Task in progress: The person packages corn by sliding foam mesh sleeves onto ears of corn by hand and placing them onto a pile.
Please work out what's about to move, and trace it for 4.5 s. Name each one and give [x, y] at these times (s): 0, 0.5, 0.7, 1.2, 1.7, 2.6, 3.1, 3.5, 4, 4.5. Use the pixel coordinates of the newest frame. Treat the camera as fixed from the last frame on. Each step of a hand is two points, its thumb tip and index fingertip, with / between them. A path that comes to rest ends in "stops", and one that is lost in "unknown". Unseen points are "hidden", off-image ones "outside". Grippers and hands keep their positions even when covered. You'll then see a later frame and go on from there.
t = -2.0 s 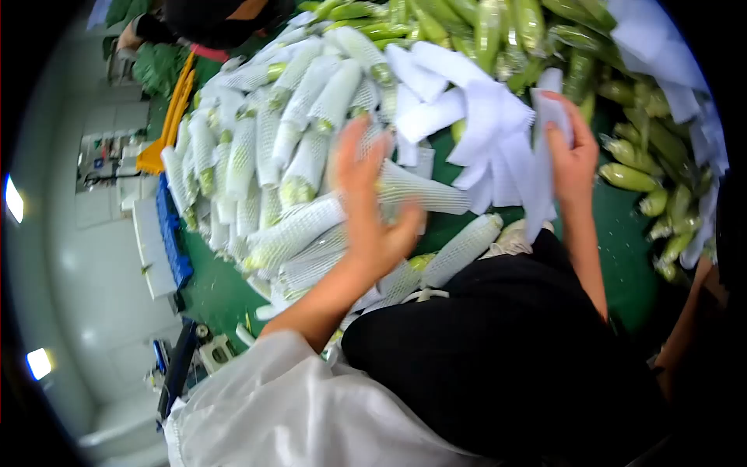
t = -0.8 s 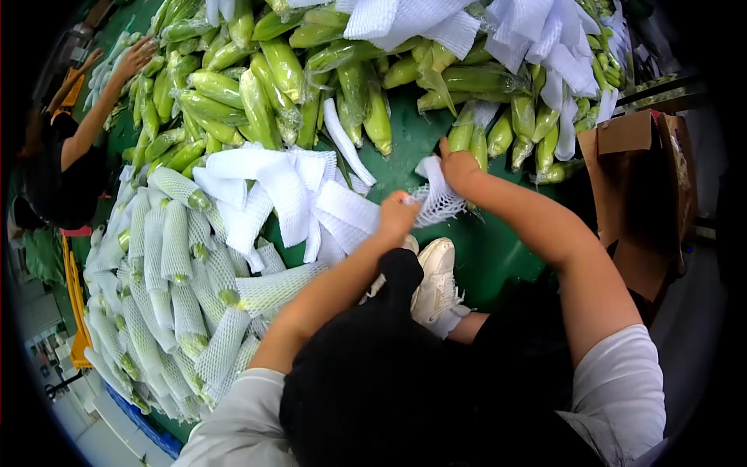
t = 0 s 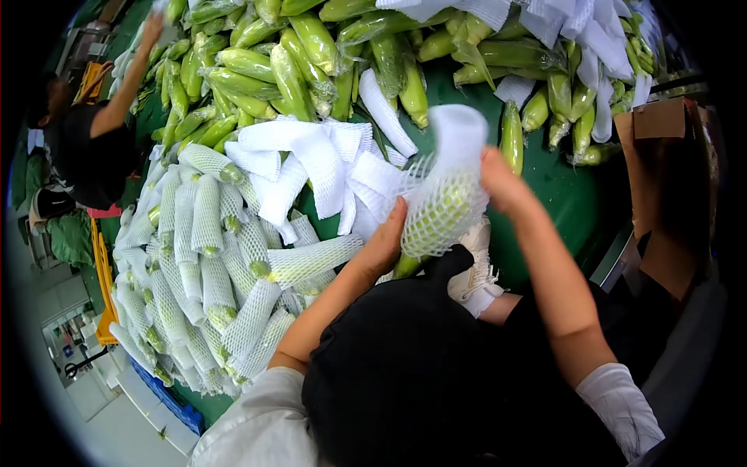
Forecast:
white foam mesh sleeve: [444, 187] [330, 217] [285, 323] hidden hidden [279, 327] [279, 327] hidden hidden hidden
plastic-wrapped ear of corn: [434, 222] [334, 245] [279, 334] hidden hidden [278, 329] [278, 329] hidden hidden hidden
white foam mesh sleeve: [323, 170] [323, 172] [323, 173] [447, 193] [488, 157] [433, 197] [324, 241] hidden hidden hidden
plastic-wrapped ear of corn: [511, 140] [511, 140] [511, 140] [511, 140] [512, 119] [418, 219] [316, 262] hidden hidden hidden
white foam mesh sleeve: hidden hidden hidden hidden hidden [374, 179] [374, 179] [376, 184] [460, 147] [523, 99]
left hand: [400, 198]/[428, 202] [323, 272]/[328, 256] [271, 360]/[267, 339] [428, 107]/[444, 94] [467, 160]/[467, 146] [393, 200]/[422, 201] [306, 293]/[295, 279] [369, 197]/[356, 149] [418, 74]/[454, 65] outside/[519, 16]
right hand: [457, 157]/[452, 167] [400, 216]/[400, 198] [319, 143]/[339, 123] [441, 126]/[438, 122] [504, 153]/[517, 149] [446, 202]/[444, 202] [390, 171]/[389, 153] [379, 184]/[373, 172] [450, 88]/[457, 93] [499, 14]/[497, 21]

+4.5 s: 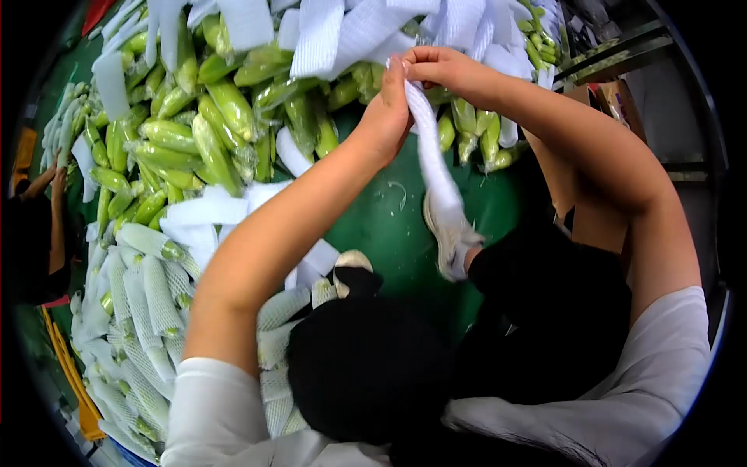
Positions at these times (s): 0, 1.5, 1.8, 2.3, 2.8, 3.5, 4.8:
white foam mesh sleeve: [430, 146] [430, 165] [420, 124] [339, 184] [291, 223] [222, 438] hidden
plastic-wrapped ear of corn: hidden hidden hidden [308, 171] [320, 233] [220, 430] hidden
white foam mesh sleeve: hidden hidden hidden hidden hidden [303, 280] [280, 159]
left hand: [397, 60]/[422, 65] [392, 142]/[397, 131] [415, 135]/[414, 124] [314, 193]/[324, 182] [291, 253]/[302, 226] [234, 461]/[232, 452] [227, 130]/[246, 136]
right hand: [403, 70]/[401, 76] [448, 140]/[439, 154] [416, 71]/[414, 67] [361, 160]/[352, 153] [331, 204]/[324, 206] [319, 252]/[291, 267] [262, 86]/[260, 90]

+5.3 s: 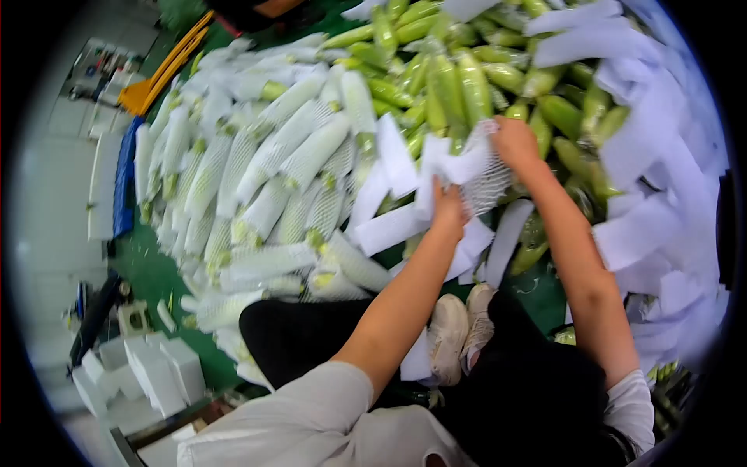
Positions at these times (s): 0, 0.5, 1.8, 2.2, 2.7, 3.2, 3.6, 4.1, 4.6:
white foam mesh sleeve: [475, 170] [423, 301] hidden hidden hidden hidden hidden hidden hidden
plastic-wrapped ear of corn: [451, 233] [401, 326] hidden hidden hidden hidden hidden hidden hidden
white foam mesh sleeve: [430, 169] [430, 169] [467, 202] [419, 154] [472, 244] [198, 232] [198, 254] stops
plastic-wrapped ear of corn: [474, 91] [474, 91] [474, 91] [460, 111] [482, 291] [198, 248] [203, 277] hidden hidden
white foam mesh sleeve: [508, 239] [508, 239] [508, 239] [508, 239] [508, 239] [490, 264] [504, 248] [490, 278] [530, 194]
plastic-wrapped ear of corn: hidden hidden hidden hidden hidden hidden [536, 152] [536, 152] [540, 132]
left hand: [457, 182]/[449, 177] [401, 262]/[428, 248] [437, 151]/[457, 154] [401, 125]/[397, 118] [448, 281]/[482, 277] [225, 297]/[219, 282] [215, 272]/[197, 269] [470, 211]/[498, 203] [517, 194]/[524, 189]
right hand: [493, 127]/[498, 127] [467, 269]/[464, 270] [494, 169]/[489, 167] [457, 147]/[459, 146] [489, 252]/[478, 245] [497, 232]/[496, 219] [505, 220]/[524, 202] [487, 223]/[493, 217] [538, 167]/[526, 151]

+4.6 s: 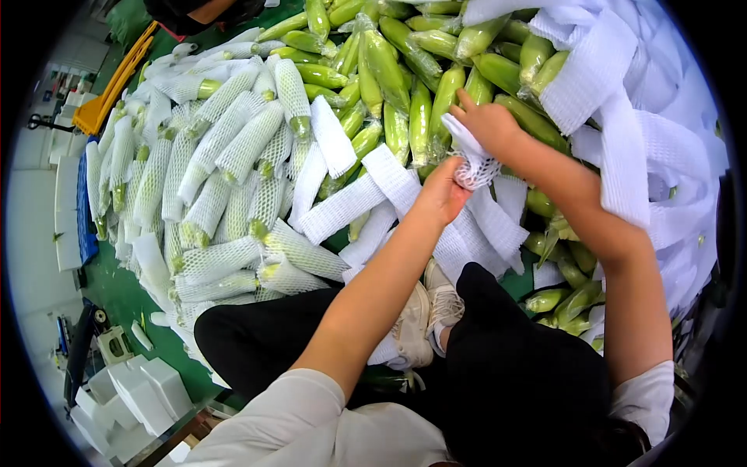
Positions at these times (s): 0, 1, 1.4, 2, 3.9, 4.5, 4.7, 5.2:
white foam mesh sleeve: [472, 154] [445, 229] [143, 252] [164, 264] stops
plastic-wrapped ear of corn: [477, 91] [449, 257] [141, 267] [164, 273] stops
white foam mesh sleeve: hidden hidden [368, 180] [411, 268] [127, 242] hidden hidden hidden
white foam mesh sleeve: hidden hidden hidden hidden [406, 201] [505, 133] [433, 128] [460, 167]
left hand: [457, 155]/[465, 150] [401, 270]/[432, 261] [166, 287]/[151, 274] [374, 206]/[371, 159] [137, 266]/[139, 256] [447, 171]/[454, 169] [402, 150]/[413, 154] [458, 177]/[466, 173]
right hand: [479, 127]/[464, 112] [441, 231]/[431, 223] [389, 212]/[377, 204] [394, 210]/[383, 211] [417, 154]/[409, 136] [496, 146]/[482, 135] [490, 121]/[471, 120] [461, 135]/[455, 126]

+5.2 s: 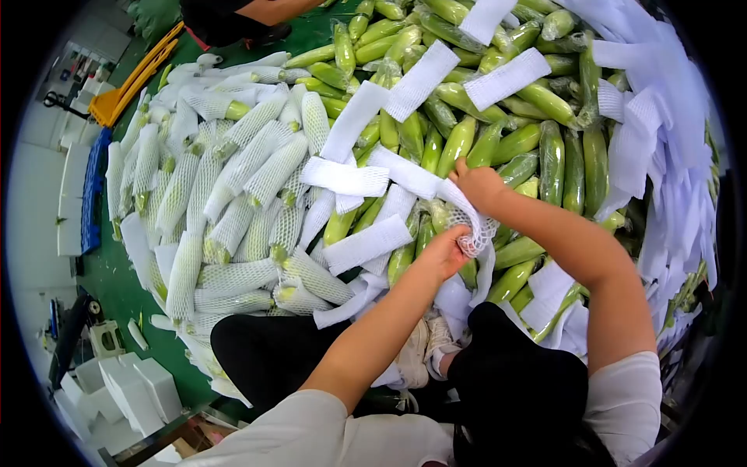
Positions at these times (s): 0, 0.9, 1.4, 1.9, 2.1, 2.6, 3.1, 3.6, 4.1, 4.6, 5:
white foam mesh sleeve: [139, 248] [139, 248] [139, 248] [143, 249] [113, 269] [262, 416] [132, 321] hidden hidden hidden hidden
plastic-wrapped ear of corn: hidden [161, 293] [161, 293] [150, 274] [129, 291] [289, 417] [136, 326] hidden hidden hidden hidden
white foam mesh sleeve: [467, 218] [228, 402] [181, 377] [182, 373] [182, 373] [182, 373] hidden hidden hidden hidden hidden
plastic-wrapped ear of corn: [456, 149] [243, 425] [180, 376] [182, 373] [182, 373] [182, 373] hidden hidden hidden hidden hidden
white foam mesh sleeve: [406, 173] [406, 173] [406, 173] [406, 173] [406, 173] [406, 173] [406, 173] [398, 171] [452, 317] [433, 240] [416, 316]
plastic-wrapped ear of corn: hidden hidden hidden hidden hidden hidden hidden [455, 237] [455, 237] [431, 236] [462, 254]
left hand: [464, 224]/[470, 220] [249, 393]/[278, 399] [213, 375]/[199, 362] [156, 283]/[141, 275] [140, 295]/[128, 291] [273, 432]/[273, 396] [155, 332]/[128, 327] [238, 288]/[234, 269] [446, 240]/[452, 227] [424, 240]/[429, 242] [455, 276]/[466, 266]
right hand: [470, 187]/[464, 177] [254, 358]/[260, 354] [191, 367]/[176, 345] [327, 398]/[320, 365] [345, 391]/[347, 357] [250, 435]/[259, 405] [529, 458]/[573, 416] [433, 196]/[429, 179] [454, 258]/[454, 253] [456, 242]/[464, 224] [457, 287]/[463, 242]

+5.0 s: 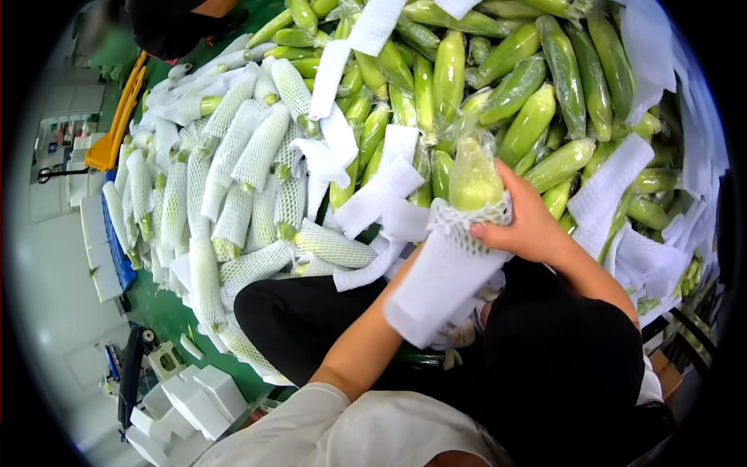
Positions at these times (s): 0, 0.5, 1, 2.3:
white foam mesh sleeve: [444, 269] [498, 224] [504, 176] hidden
plastic-wrapped ear of corn: [475, 187] [479, 266] [494, 233] hidden
left hand: [476, 214]/[488, 200] [465, 239]/[473, 230] [457, 220]/[502, 211] [239, 343]/[213, 329]
right hand: [472, 231]/[471, 170] [495, 174]/[488, 177] [504, 154]/[461, 170] [290, 390]/[257, 359]

